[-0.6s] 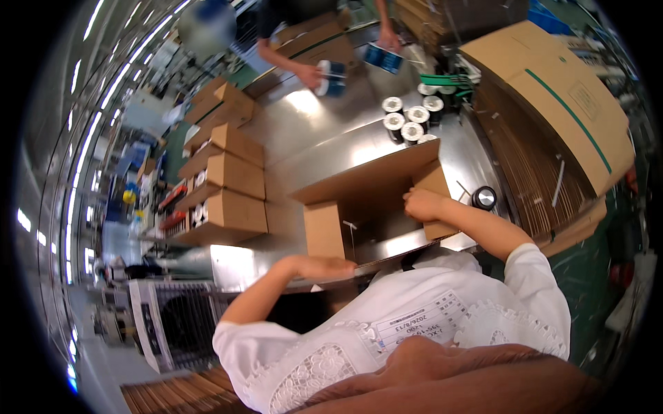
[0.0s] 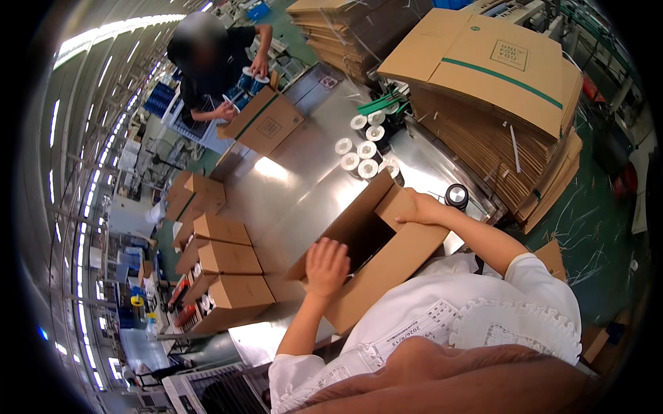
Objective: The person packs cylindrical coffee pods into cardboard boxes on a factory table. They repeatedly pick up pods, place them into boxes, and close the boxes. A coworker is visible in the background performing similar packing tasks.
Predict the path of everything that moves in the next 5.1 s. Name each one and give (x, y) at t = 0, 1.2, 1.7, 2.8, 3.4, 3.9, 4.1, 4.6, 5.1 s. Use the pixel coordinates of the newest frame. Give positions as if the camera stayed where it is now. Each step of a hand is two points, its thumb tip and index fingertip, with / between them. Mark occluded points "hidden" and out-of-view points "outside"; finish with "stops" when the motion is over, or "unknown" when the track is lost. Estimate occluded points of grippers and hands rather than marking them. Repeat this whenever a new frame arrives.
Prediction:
open brown cardboard box: (371, 254) (376, 223) (369, 234) (379, 245) (389, 245) (409, 261) (396, 248) stops
blue roll with white ends: hidden hidden hidden (370, 185) (370, 185) (370, 185) (371, 186) (368, 185) (364, 274)
blue roll with white ends: hidden hidden hidden (360, 166) (360, 166) (360, 166) (360, 166) (352, 171) (343, 258)
blue roll with white ends: hidden hidden hidden (386, 174) (386, 174) (386, 174) (388, 175) (395, 172) (401, 246)
blue roll with white ends: hidden hidden hidden (376, 155) (376, 155) (376, 155) (376, 155) (379, 153) (370, 221)
left hand: (346, 254)/(344, 247) (319, 289)/(315, 283) (318, 259)/(314, 250) (323, 250)/(318, 245) (320, 241)/(325, 245) (379, 234)/(380, 236) (371, 202)/(368, 188) (360, 185)/(359, 176) (359, 270)/(358, 266)
right hand: (398, 222)/(404, 193) (332, 244)/(332, 236) (370, 234)/(365, 214) (434, 220)/(437, 210) (405, 181)/(417, 187) (419, 213)/(416, 207) (404, 186)/(399, 173) (400, 172)/(390, 160) (415, 239)/(398, 229)

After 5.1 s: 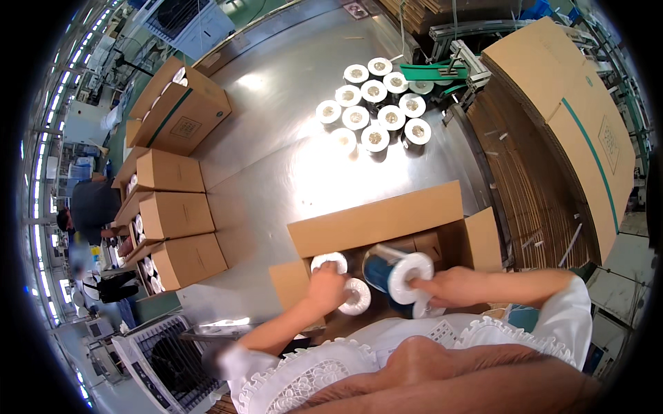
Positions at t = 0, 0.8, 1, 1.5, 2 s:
blue roll with white ends: (353, 296) (342, 286) stops
blue roll with white ends: (420, 302) (369, 276) stops
blue roll with white ends: (399, 274) (359, 258) stops
blue roll with white ends: (343, 143) (338, 142) (339, 145) (310, 176) hidden
blue roll with white ends: (375, 140) (364, 151) (365, 154) (327, 187) (390, 277)
blue roll with white ends: (416, 134) (415, 141) (415, 147) (445, 157) (420, 297)
blue roll with white ends: (412, 106) (412, 106) (404, 119) (454, 116) (405, 266)
left hand: (348, 289)/(345, 281) (355, 166)/(350, 147) (364, 158)/(353, 146) (294, 196)/(294, 186) (392, 262)/(393, 251)
right hand: (436, 294)/(419, 273) (421, 141)/(412, 118) (418, 145)/(405, 124) (459, 157)/(458, 129) (423, 288)/(411, 268)

